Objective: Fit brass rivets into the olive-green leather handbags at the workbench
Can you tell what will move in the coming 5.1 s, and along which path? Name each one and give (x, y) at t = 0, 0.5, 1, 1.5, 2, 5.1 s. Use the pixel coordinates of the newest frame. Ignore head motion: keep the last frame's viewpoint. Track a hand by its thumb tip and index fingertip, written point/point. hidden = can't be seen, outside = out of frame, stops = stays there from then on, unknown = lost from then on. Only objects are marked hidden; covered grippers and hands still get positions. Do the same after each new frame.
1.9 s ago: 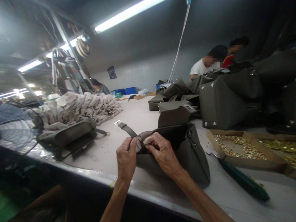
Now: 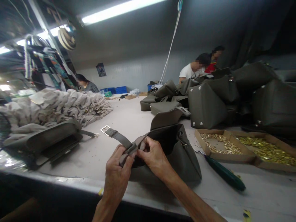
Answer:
olive-green leather handbag: (167, 153) (156, 166) (145, 178) (133, 184) (120, 183) (151, 152)
left hand: (133, 151)/(133, 153) (124, 129)/(126, 129) (160, 133)/(165, 137) (148, 132)/(149, 154) (146, 158)/(140, 160) (168, 145)/(160, 155)
right hand: (136, 151)/(141, 150) (233, 115)/(230, 115) (174, 138)/(171, 128) (151, 151)/(142, 135) (146, 160)/(146, 135) (208, 145)/(208, 142)

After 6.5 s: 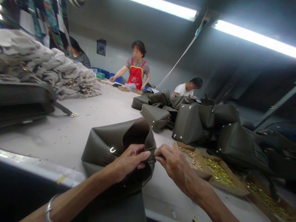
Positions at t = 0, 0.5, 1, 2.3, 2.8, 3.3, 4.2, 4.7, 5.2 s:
olive-green leather handbag: (118, 155) (116, 155) (118, 156) hidden hidden (131, 141) (127, 155) (122, 151) (116, 156)
small brass rivet: (154, 156) (152, 156) (149, 159) hidden hidden hidden (154, 154) hidden hidden
left hand: (155, 153)/(153, 158) (152, 152)/(151, 157) (149, 156)/(148, 160) unknown
right hand: (157, 158)/(157, 159) (155, 156)/(156, 158) (150, 159)/(155, 162) unknown

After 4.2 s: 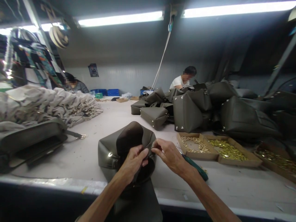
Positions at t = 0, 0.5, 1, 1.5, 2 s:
olive-green leather handbag: (126, 154) (125, 154) (122, 159) (122, 159) (130, 139)
left hand: (153, 148)/(151, 154) (149, 150)/(149, 149) (149, 153)/(151, 155) (150, 154)/(151, 156) (153, 140)/(153, 140)
right hand: (152, 149)/(155, 151) (152, 148)/(154, 151) (153, 147)/(155, 155) (154, 151)/(155, 155) (159, 145)/(159, 147)

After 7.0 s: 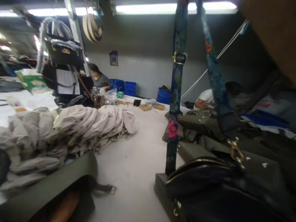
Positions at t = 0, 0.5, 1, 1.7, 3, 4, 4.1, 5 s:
black purse with floral strap: hidden hidden (113, 216) outside outside outside stops

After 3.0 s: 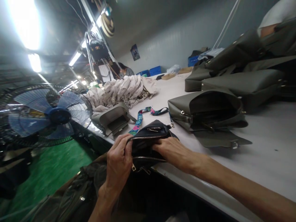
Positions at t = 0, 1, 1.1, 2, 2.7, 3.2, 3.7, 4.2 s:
black purse with floral strap: (150, 143) (151, 132) stops
keypad mobile phone: hidden (198, 186) outside outside outside outside stops
left hand: (131, 140)/(136, 137) (155, 170)/(157, 160) (153, 199)/(159, 193) outside outside outside outside outside
right hand: (159, 150)/(155, 153) (202, 201)/(198, 171) outside/(193, 198) (173, 197)/(167, 208) (167, 200)/(161, 214) (171, 193)/(161, 210) (174, 191)/(162, 208) (174, 191)/(162, 207)

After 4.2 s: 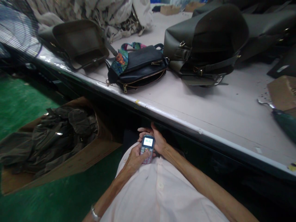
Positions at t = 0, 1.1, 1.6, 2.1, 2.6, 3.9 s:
left hand: (152, 150)/(150, 146) (149, 148)/(147, 144) (149, 148)/(144, 143) (148, 149)/(144, 140) stops
right hand: (152, 121)/(140, 130) (149, 124)/(139, 131) (142, 127)/(136, 132) (141, 129)/(135, 133) (141, 129)/(135, 133) (144, 128)/(137, 133)

